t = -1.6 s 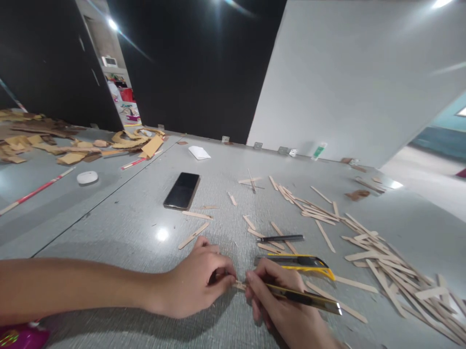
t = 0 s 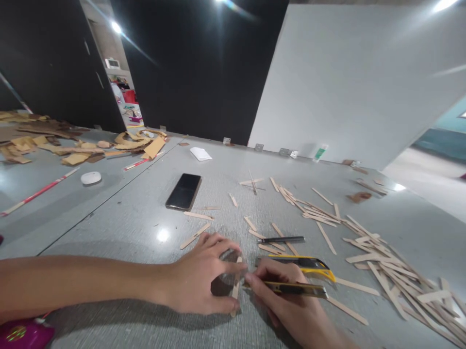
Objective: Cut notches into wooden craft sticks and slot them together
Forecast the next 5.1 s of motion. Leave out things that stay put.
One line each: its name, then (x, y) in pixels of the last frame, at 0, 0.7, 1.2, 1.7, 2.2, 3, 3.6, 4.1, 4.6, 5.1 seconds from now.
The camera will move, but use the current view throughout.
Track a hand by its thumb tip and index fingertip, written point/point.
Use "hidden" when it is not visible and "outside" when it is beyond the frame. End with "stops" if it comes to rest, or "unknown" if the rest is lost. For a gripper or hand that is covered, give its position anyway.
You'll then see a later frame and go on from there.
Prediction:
slim gold craft knife: (290, 289) (284, 277) (283, 284) (276, 283) (268, 266) (282, 285) (294, 306) (275, 270) (271, 274) (307, 288)
left hand: (240, 320)/(252, 275) (241, 339)/(258, 282) (242, 339)/(259, 283) (245, 339)/(255, 290) (245, 339)/(252, 291) (245, 334)/(255, 274) (241, 277)/(242, 256) (237, 259)/(240, 258) (238, 263)/(235, 270) (236, 319)/(235, 271)
right hand: (244, 273)/(256, 297) (251, 269)/(247, 289) (246, 274)/(241, 290) (240, 275)/(246, 306) (240, 260)/(246, 308) (243, 267)/(246, 294) (254, 280)/(252, 288) (263, 263)/(247, 255) (261, 265)/(243, 262) (257, 264)/(260, 281)

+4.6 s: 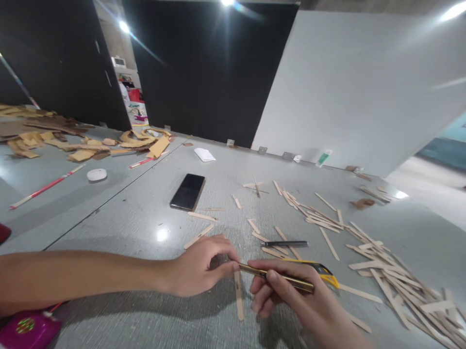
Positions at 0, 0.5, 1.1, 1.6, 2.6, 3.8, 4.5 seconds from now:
notched wooden craft stick: (239, 292) (238, 290) (253, 289) (252, 289) (252, 293) stops
slim gold craft knife: (277, 277) (313, 293) (311, 304) (305, 313) (300, 323) (306, 314) (313, 307)
left hand: (243, 265)/(239, 272) (240, 321)/(239, 273) (234, 342)/(263, 301) (235, 342)/(263, 302) (237, 341)/(268, 313) (231, 347)/(264, 316) (227, 340)/(261, 318)
right hand: (267, 268)/(248, 264) (262, 267)/(264, 284) (261, 268)/(269, 299) (260, 271)/(268, 303) (259, 280)/(261, 303) (260, 280)/(261, 299) (265, 270)/(272, 305)

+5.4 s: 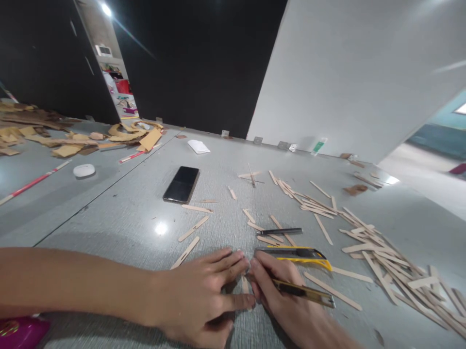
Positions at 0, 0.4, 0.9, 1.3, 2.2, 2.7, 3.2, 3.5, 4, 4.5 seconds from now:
notched wooden craft stick: (245, 285) (246, 285) (246, 284) (245, 284) (243, 273) (248, 279) stops
slim gold craft knife: (295, 290) (303, 295) (300, 296) (295, 289) (333, 241) (333, 231) stops
yellow and black utility knife: (296, 255) (296, 255) (296, 255) (296, 255) (296, 255) (300, 245) (325, 250) (348, 255) (313, 301) (309, 305)
left hand: (232, 328)/(257, 300) (227, 330)/(256, 301) (227, 328)/(257, 301) (229, 330)/(257, 300) (229, 263)/(238, 271) (235, 313)/(254, 289) (232, 316)/(255, 297) (237, 327)/(265, 296) (236, 329)/(263, 296) (238, 336)/(263, 294)
right hand: (259, 280)/(248, 270) (252, 258)/(260, 292) (253, 260)/(258, 291) (254, 275)/(247, 276) (326, 221)/(309, 217) (297, 252)/(302, 253) unknown

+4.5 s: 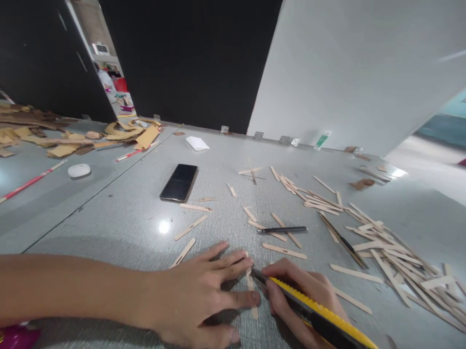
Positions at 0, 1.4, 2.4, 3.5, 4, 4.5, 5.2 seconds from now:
notched wooden craft stick: (250, 284) (250, 286) (251, 287) (250, 286) (251, 285) (250, 287) (247, 295)
yellow and black utility knife: (315, 310) (319, 314) (313, 314) (309, 271) (309, 266) (302, 253) (323, 316)
left hand: (238, 344)/(264, 298) (232, 332)/(263, 296) (234, 334)/(264, 297) (230, 320)/(261, 299) (230, 319)/(261, 299) (230, 323)/(261, 299) (227, 322)/(256, 318)
right hand: (266, 280)/(264, 287) (266, 275)/(262, 282) (262, 279)/(259, 285) (263, 271)/(256, 270) (257, 267)/(255, 273) (253, 263)/(265, 286) (261, 286)/(255, 286)

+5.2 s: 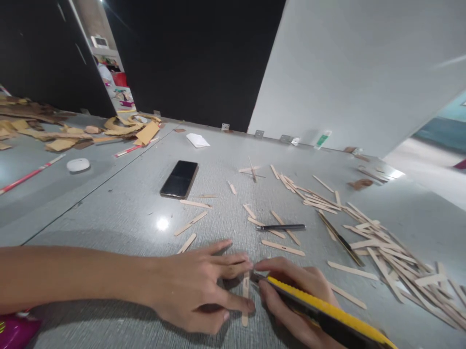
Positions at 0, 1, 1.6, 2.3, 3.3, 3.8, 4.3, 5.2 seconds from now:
notched wooden craft stick: (246, 290) (244, 300) (244, 301) (243, 302) (243, 301) (243, 301) (244, 301) (239, 306)
yellow and black utility knife: (320, 310) (323, 315) (323, 316) (311, 339) (327, 319) (312, 343) (322, 330) (326, 316)
left hand: (226, 316)/(255, 312) (228, 329)/(253, 325) (229, 326)/(253, 322) (224, 325)/(251, 324) (226, 326)/(250, 324) (225, 329)/(250, 325) (225, 326)/(251, 326) (235, 289)/(232, 296)
right hand: (260, 282)/(254, 282) (255, 284)/(258, 305) (253, 290)/(262, 312) (257, 297)/(262, 315) (249, 291)/(255, 308) (254, 300)/(263, 316) (256, 289)/(257, 303) (267, 272)/(260, 277)

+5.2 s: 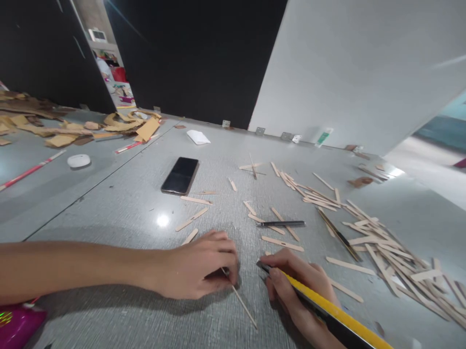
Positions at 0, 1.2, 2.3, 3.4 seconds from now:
yellow and black utility knife: (324, 308) (326, 311) (313, 323) (322, 313)
left hand: (236, 283)/(233, 289) (218, 316)/(252, 318) (219, 317)/(249, 319) (221, 314)/(251, 317)
right hand: (267, 266)/(260, 271) (259, 279)/(253, 291) (253, 282)/(264, 307) (253, 280)/(256, 299)

